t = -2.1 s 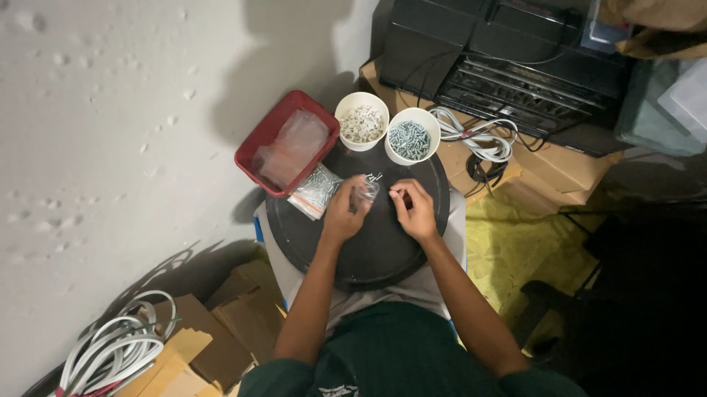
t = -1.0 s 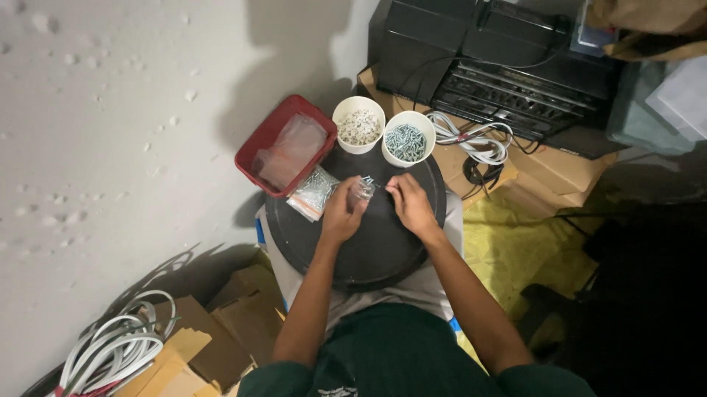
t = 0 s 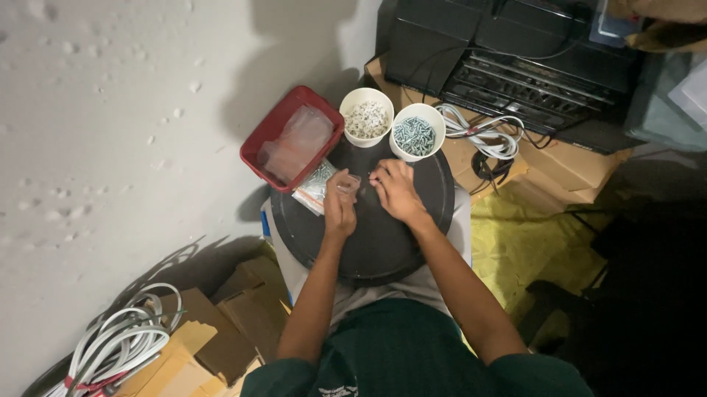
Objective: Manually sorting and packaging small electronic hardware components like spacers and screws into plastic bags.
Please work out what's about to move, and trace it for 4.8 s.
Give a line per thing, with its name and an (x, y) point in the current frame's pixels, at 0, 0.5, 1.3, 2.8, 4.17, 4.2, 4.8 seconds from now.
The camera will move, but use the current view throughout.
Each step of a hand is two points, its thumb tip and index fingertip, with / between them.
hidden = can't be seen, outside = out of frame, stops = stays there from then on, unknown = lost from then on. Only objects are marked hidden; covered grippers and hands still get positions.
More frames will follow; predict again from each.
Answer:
small clear zip bag: (347, 187) (339, 189) (365, 192) (374, 190) stops
small bunch of silver screws: (373, 178) (381, 176) (391, 174) stops
left hand: (343, 191)/(346, 171) (331, 200)/(335, 174) (369, 196)/(362, 173) (388, 200)/(375, 169) (391, 206)/(379, 172) (392, 207)/(379, 172) (388, 201)/(374, 169)
right hand: (372, 182)/(373, 179) (377, 180)/(379, 175) (421, 179)/(420, 170) (399, 184)/(397, 184) (402, 188)/(402, 190) (402, 188)/(403, 190) (395, 191)/(396, 187)

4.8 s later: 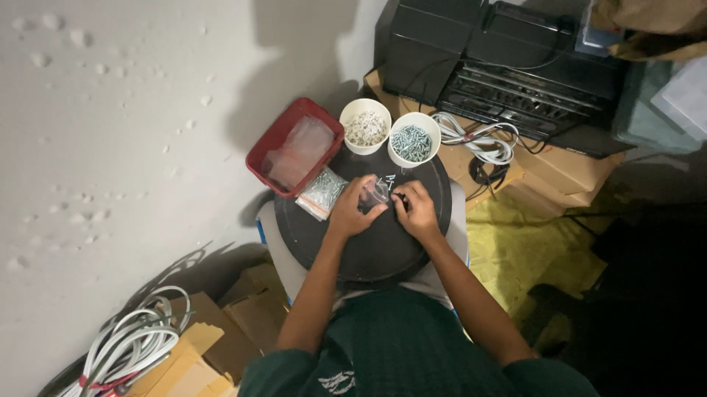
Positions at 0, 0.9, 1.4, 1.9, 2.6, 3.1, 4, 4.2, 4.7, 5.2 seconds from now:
right hand: (394, 195)/(395, 191) (391, 187)/(390, 183) (397, 186)/(397, 183) (400, 185)/(400, 186) (389, 189)/(391, 187) (395, 185)/(394, 186) (401, 184)/(400, 184) (400, 183)/(398, 184) (392, 181)/(393, 176) (395, 184)/(391, 182)

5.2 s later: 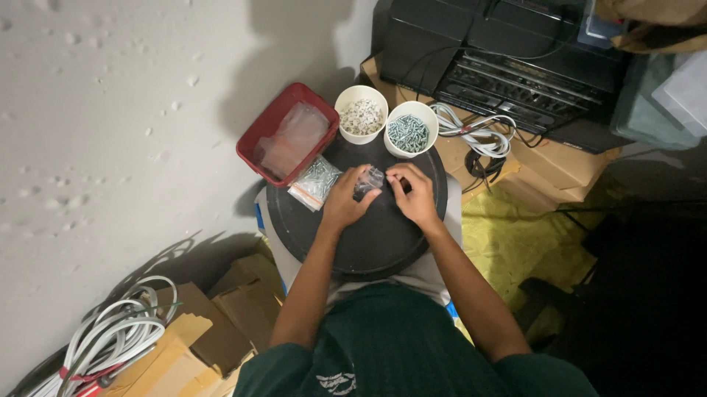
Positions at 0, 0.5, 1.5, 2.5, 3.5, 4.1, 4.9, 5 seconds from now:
right hand: (390, 176)/(387, 173) (383, 179)/(386, 179) (380, 178)/(382, 178) (396, 165)/(400, 166) (399, 165)/(402, 167) (396, 166)/(399, 164) (393, 172)/(394, 167) (390, 172)/(391, 166)

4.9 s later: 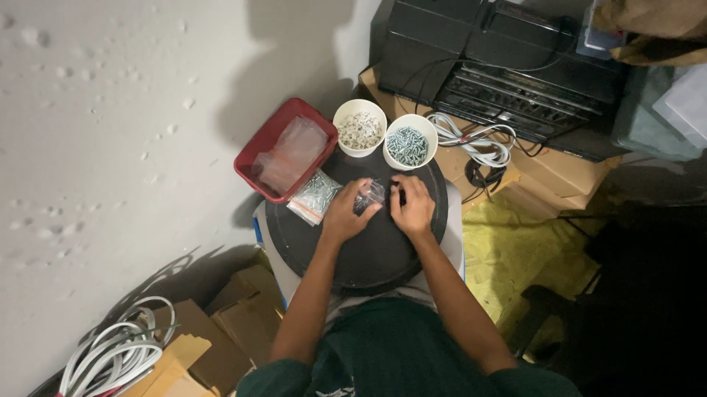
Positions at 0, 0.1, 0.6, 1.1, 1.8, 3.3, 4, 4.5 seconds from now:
left hand: (381, 205)/(369, 180) (376, 200)/(365, 178) (371, 198)/(364, 178) (374, 197)/(365, 179) (380, 204)/(366, 180) (372, 196)/(365, 179) stops
right hand: (393, 186)/(393, 181) (389, 186)/(390, 180) (387, 182)/(386, 168) (389, 187)/(391, 181) (395, 198)/(390, 190) stops

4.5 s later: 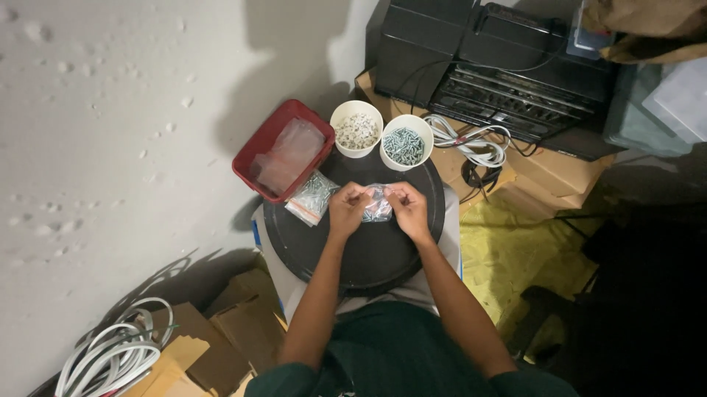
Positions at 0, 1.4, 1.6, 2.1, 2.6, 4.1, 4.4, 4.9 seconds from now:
small clear zip bag: (377, 203) (380, 207) (379, 207) (340, 210) (334, 206) (309, 196) stops
left hand: (369, 193)/(368, 191) (377, 198)/(374, 194) (375, 198)/(374, 194) (324, 213)/(315, 205) (328, 222)/(321, 203) (312, 215)/(299, 205) (319, 216)/(305, 202) (318, 216)/(308, 204)
right hand: (387, 190)/(386, 187) (382, 195)/(382, 190) (381, 197)/(382, 189) (357, 212)/(355, 198) (351, 202)/(351, 184) (336, 178)/(322, 172) (334, 201)/(321, 175) (339, 194)/(334, 179)

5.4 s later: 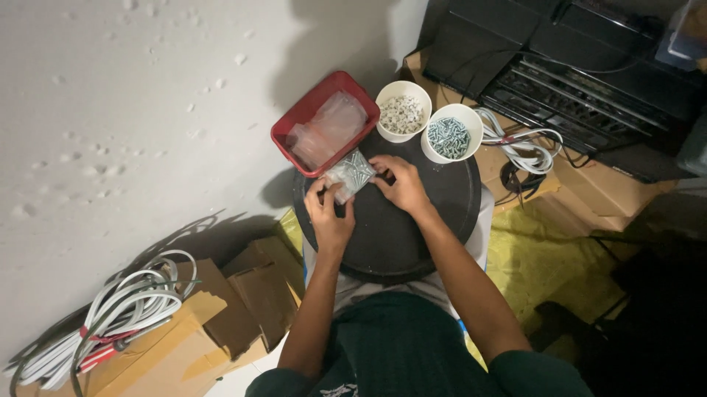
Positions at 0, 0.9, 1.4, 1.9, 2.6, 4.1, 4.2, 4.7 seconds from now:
left hand: (349, 196)/(340, 185) (370, 194)/(359, 172) (374, 194)/(364, 160) (372, 192)/(364, 165) (348, 200)/(338, 184) (349, 198)/(347, 188) stops
right hand: (374, 179)/(370, 160) (372, 172)/(373, 155) (380, 184)/(382, 174) (384, 182)/(384, 171) (375, 174)/(376, 167) (382, 177)/(379, 170) (382, 180)/(380, 173) (420, 150)/(440, 129)

